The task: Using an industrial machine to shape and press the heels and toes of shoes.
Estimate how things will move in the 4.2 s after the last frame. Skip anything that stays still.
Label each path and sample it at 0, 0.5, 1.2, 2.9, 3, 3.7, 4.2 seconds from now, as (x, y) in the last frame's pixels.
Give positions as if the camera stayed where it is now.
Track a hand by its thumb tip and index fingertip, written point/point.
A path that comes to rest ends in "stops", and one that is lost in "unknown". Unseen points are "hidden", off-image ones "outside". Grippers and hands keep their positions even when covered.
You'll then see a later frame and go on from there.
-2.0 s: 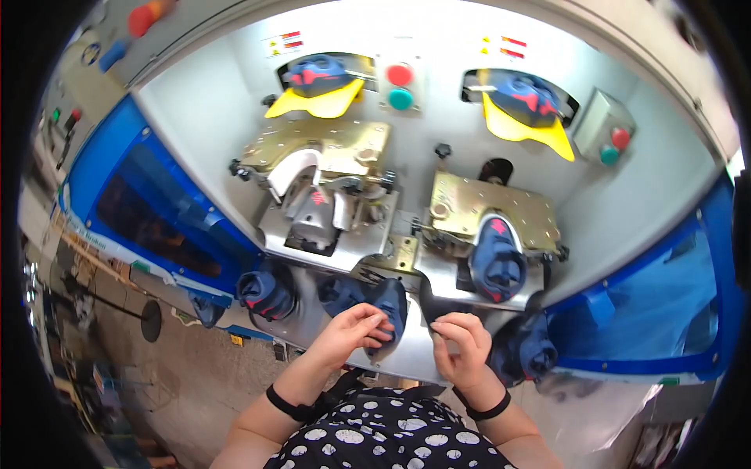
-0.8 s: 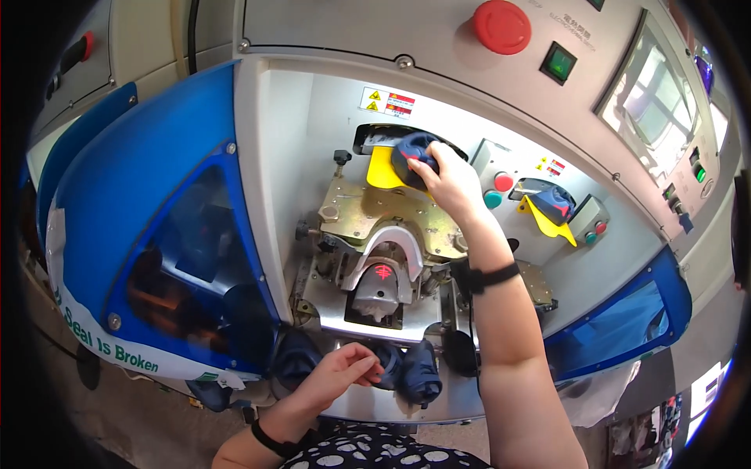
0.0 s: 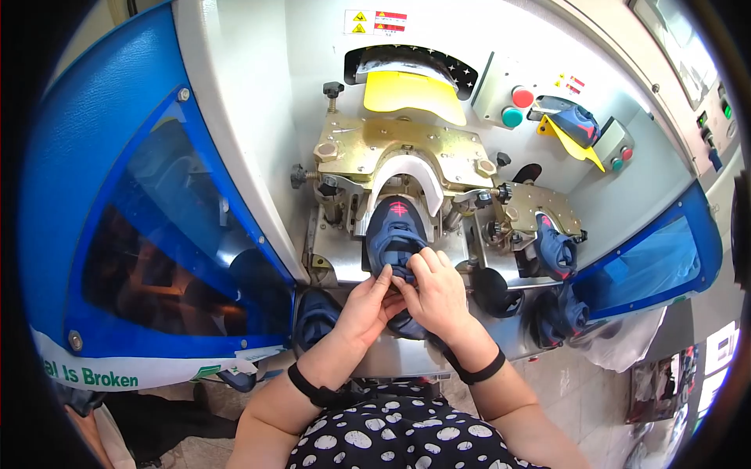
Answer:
navy shoe upper with red heel marks: (406, 325) (406, 325) (406, 325) (393, 294) (397, 288) (417, 70) (417, 70)
left hand: (385, 268)/(399, 270) (379, 264)/(395, 269) (374, 272)/(388, 279) (363, 333)/(387, 294) (365, 328)/(390, 287) (297, 326)/(325, 312) (365, 323)/(389, 318)
right hand: (399, 278)/(414, 270) (395, 275)/(410, 267) (375, 272)/(394, 227) (434, 382)/(426, 389) (435, 377)/(425, 380) (450, 144)/(477, 109) (473, 183)/(493, 160)

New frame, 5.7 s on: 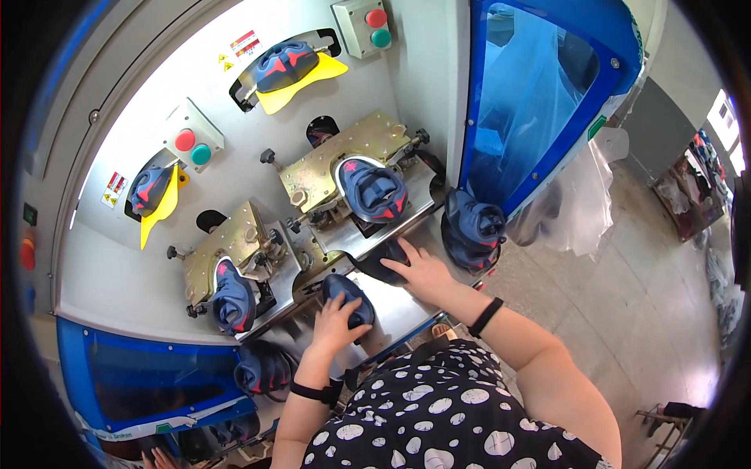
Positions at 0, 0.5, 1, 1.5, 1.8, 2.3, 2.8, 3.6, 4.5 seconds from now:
navy shoe upper with red heel marks: (347, 300) (357, 310) (348, 305) (333, 297) (333, 297) (333, 297) (311, 335) hidden (307, 330)
navy shoe upper with red heel marks: (383, 261) (371, 292) (341, 309) (368, 301) (353, 302) stops
navy shoe upper with red heel marks: (373, 191) (373, 191) (373, 191) (373, 191) (373, 191) (373, 191) (364, 179) (348, 277) (480, 202)
left hand: (365, 330)/(357, 300) (366, 334)/(344, 299) (321, 314)/(321, 298) (341, 308)/(337, 297) (370, 327)/(364, 303) (363, 340)/(355, 329) (323, 335)/(310, 320) (308, 311)/(327, 286) (362, 273)/(374, 272)
right hand: (406, 282)/(391, 264) (397, 283)/(396, 301) (381, 273)/(371, 308) (421, 233)/(394, 282) (461, 191)/(408, 228) (526, 143)/(472, 145) (390, 213)/(397, 195) (399, 310)/(393, 307) (493, 241)/(500, 230)

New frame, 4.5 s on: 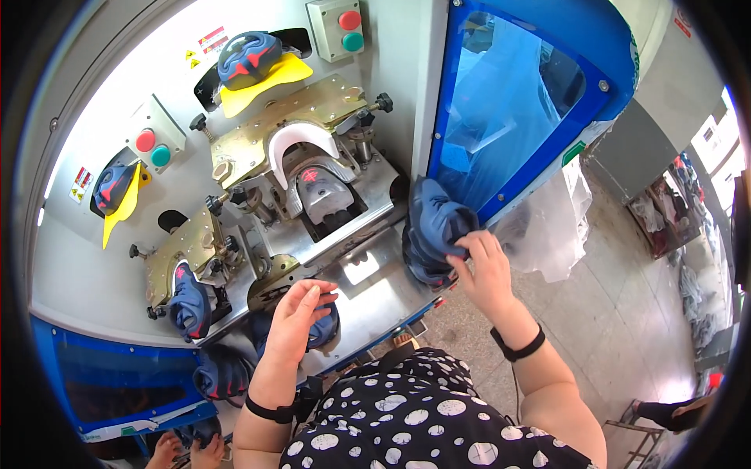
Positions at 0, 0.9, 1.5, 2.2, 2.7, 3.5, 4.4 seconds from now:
navy shoe upper with red heel marks: (441, 219) (385, 254) stops
navy shoe upper with red heel marks: (249, 59) (249, 59) (246, 74) (313, 205) (310, 198) (297, 202) (295, 204)
left hand: (314, 287)/(327, 287) (289, 306)/(297, 303) (265, 341)/(275, 337) (325, 236)/(349, 233) (317, 225)/(336, 223) (317, 223)/(338, 222) (314, 227)/(345, 232)
right hand: (453, 261)/(461, 249) (389, 235)/(401, 205) (247, 79)/(267, 64) (341, 238)/(351, 227) (331, 228)/(342, 217) (316, 213)/(317, 185) (311, 218)/(314, 200)

